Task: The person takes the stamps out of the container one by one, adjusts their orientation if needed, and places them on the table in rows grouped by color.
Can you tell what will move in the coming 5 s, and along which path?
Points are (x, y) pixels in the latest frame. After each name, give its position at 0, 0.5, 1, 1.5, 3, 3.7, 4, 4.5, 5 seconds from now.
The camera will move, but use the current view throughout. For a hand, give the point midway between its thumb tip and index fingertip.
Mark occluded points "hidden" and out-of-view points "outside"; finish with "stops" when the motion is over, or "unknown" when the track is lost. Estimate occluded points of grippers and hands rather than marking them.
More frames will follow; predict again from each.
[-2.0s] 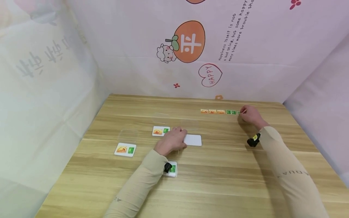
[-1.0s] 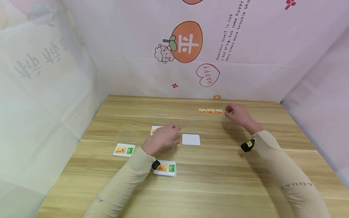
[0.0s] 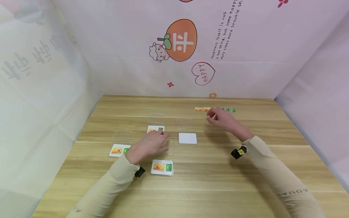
left hand: (171, 142) (170, 149) (170, 158) (168, 164) (160, 168) stops
right hand: (211, 118) (203, 124) (195, 134) (187, 142) (168, 166) stops

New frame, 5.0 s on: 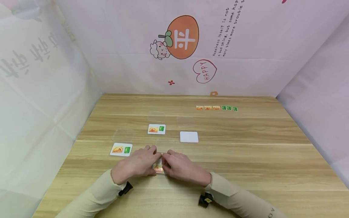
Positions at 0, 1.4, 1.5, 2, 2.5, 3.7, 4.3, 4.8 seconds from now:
orange stamp: (159, 167) (165, 161) (166, 160) (168, 154) (171, 144) (178, 126) (180, 119) (182, 115)
right hand: (167, 166) (173, 160) (174, 159) (178, 152) (180, 142) (185, 124) (188, 117) (189, 114)

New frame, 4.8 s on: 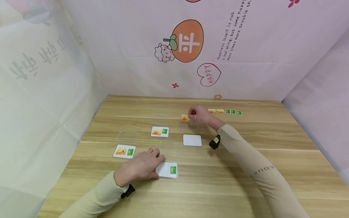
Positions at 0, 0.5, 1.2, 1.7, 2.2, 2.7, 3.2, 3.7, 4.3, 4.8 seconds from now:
orange stamp: (185, 118) (188, 115) (190, 112) (192, 111) stops
right hand: (193, 116) (195, 113) (197, 111) (199, 110) (200, 109) (200, 109) (200, 109) (200, 107) (197, 109) (194, 112)

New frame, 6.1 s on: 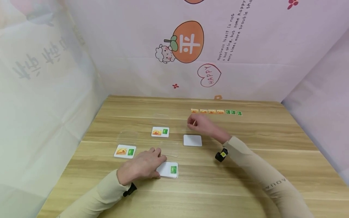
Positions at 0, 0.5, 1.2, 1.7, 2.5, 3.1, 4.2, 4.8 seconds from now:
right hand: (191, 126) (190, 131) (186, 139) (184, 147) (180, 157) (178, 163) (178, 170) (178, 170)

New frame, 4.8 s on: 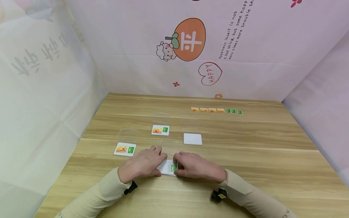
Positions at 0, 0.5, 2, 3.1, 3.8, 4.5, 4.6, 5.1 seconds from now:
green stamp: (174, 168) (174, 168) (180, 159) (199, 143) (208, 135) (217, 128) (218, 127) (222, 124)
right hand: (178, 169) (178, 168) (186, 159) (204, 142) (212, 133) (219, 125) (221, 124) (225, 120)

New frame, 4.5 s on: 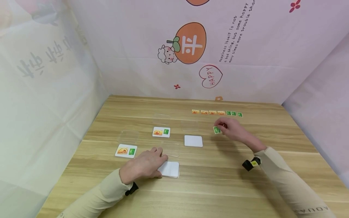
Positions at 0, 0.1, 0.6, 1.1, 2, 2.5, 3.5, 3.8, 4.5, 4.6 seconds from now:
green stamp: (217, 130) (218, 129) (222, 125) (227, 123) (233, 119) (237, 118) (244, 115) stops
right hand: (220, 127) (221, 126) (225, 122) (230, 119) (237, 115) (241, 115) (248, 114) stops

